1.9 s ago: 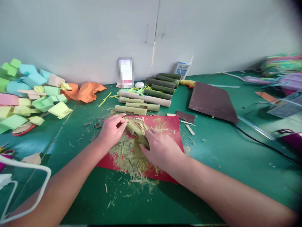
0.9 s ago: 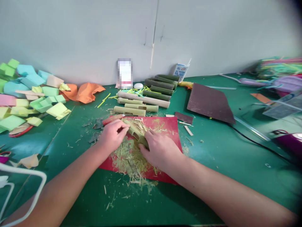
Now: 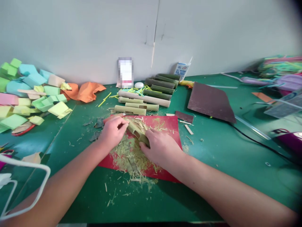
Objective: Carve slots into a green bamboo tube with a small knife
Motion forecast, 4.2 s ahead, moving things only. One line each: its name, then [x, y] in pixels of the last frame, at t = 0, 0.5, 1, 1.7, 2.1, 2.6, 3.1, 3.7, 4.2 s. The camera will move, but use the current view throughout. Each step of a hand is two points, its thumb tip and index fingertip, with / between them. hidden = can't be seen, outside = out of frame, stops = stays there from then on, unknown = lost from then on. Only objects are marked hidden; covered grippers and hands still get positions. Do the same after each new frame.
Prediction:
small sandpaper scrap: [127, 122] [128, 122] [128, 122] [128, 121] [133, 131] [133, 131] [130, 127] [133, 127] [135, 132]

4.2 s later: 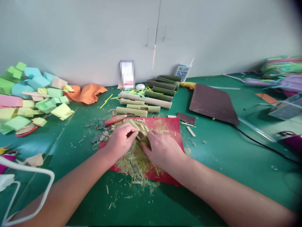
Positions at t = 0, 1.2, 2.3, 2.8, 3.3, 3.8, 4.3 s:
small sandpaper scrap: [137, 132] [133, 126] [131, 123] [131, 123] [125, 118] [126, 124] [130, 131]
left hand: [136, 129]/[138, 130] [131, 125]/[134, 125] [132, 126]/[134, 126] [133, 127]/[135, 129] [124, 120]/[125, 122] [127, 127]/[129, 124] [131, 133]/[131, 129]
right hand: [146, 142]/[149, 141] [146, 143]/[149, 139] [147, 145]/[150, 142] [147, 145]/[150, 142] [153, 140]/[156, 136] [164, 132]/[160, 129] [145, 142]/[141, 135]

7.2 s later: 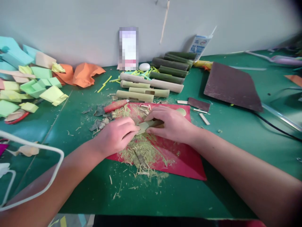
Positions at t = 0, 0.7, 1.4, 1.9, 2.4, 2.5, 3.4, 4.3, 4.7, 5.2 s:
slotted green bamboo tube: [149, 124] [147, 126] [147, 128] [149, 128] [149, 129] [149, 128] [150, 128] [148, 128] [147, 130] [146, 128]
small sandpaper scrap: [138, 131] [133, 134] [133, 128] [134, 135] [136, 133] [135, 132] [134, 130] [133, 128] [132, 129] [129, 120]
left hand: [134, 135]/[137, 134] [134, 133]/[138, 134] [130, 130]/[136, 126] [132, 136]/[137, 134] [134, 133]/[138, 132] [135, 133]/[138, 131] [134, 131]/[135, 130] [130, 131]/[134, 131] [130, 128]/[135, 128] [129, 123]/[130, 118]
right hand: [149, 130]/[147, 124] [148, 130]/[147, 125] [150, 132]/[145, 127] [152, 132]/[146, 127] [151, 132]/[146, 127] [152, 132]/[146, 127] [151, 132]/[147, 127] [150, 131]/[148, 127] [152, 135]/[153, 132] [151, 132]/[151, 128]

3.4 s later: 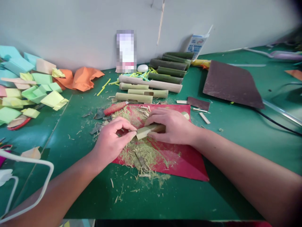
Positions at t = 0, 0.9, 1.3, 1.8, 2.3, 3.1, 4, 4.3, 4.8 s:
small sandpaper scrap: [134, 131] [133, 130] [132, 130] [129, 122] stops
left hand: [134, 132]/[135, 132] [130, 133]/[134, 133] [130, 129]/[135, 130] [129, 124]/[130, 120] [131, 124]/[131, 118] [132, 125]/[132, 118] [131, 123]/[132, 119] [132, 123]/[134, 121] [132, 123]/[134, 124]
right hand: [151, 133]/[148, 128] [150, 132]/[148, 128] [153, 136]/[154, 133] [151, 133]/[151, 129] [157, 133]/[160, 132] [151, 135]/[153, 132] stops

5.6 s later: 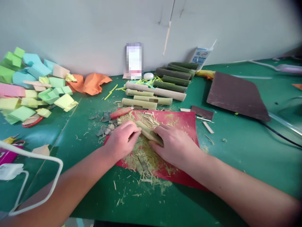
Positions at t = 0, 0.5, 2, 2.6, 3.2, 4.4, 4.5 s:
slotted green bamboo tube: [151, 134] [154, 133] [157, 136] [156, 136] [156, 136] [153, 136] [157, 134]
small sandpaper scrap: [140, 131] [135, 126] [145, 140] [143, 140] [142, 141] [140, 143] [146, 139]
left hand: [138, 130]/[141, 129] [134, 127]/[136, 125] [143, 141]/[146, 142] [143, 140]/[144, 142] [143, 140]/[143, 144] [142, 143]/[143, 146] [143, 144]/[143, 147]
right hand: [154, 141]/[157, 139] [165, 137]/[161, 132] [158, 141]/[156, 135] [157, 140]/[157, 135] [155, 140]/[156, 135] [155, 140]/[153, 135] [155, 140]/[154, 134]

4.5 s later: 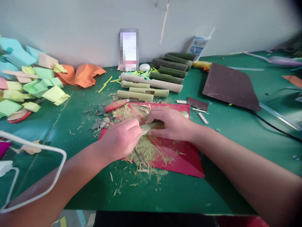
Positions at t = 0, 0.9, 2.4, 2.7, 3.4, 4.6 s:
slotted green bamboo tube: [152, 126] [150, 129] [159, 126] [154, 124] [142, 119] [141, 127]
small sandpaper scrap: [141, 132] [133, 127] [139, 131] [139, 132] [119, 110] [130, 117]
left hand: [138, 136]/[138, 139] [131, 128]/[133, 125] [137, 133]/[141, 131] [137, 134]/[141, 132] [119, 111]/[121, 109] [128, 116]/[130, 118]
right hand: [150, 132]/[148, 127] [151, 133]/[150, 127] [172, 115]/[172, 109] unknown

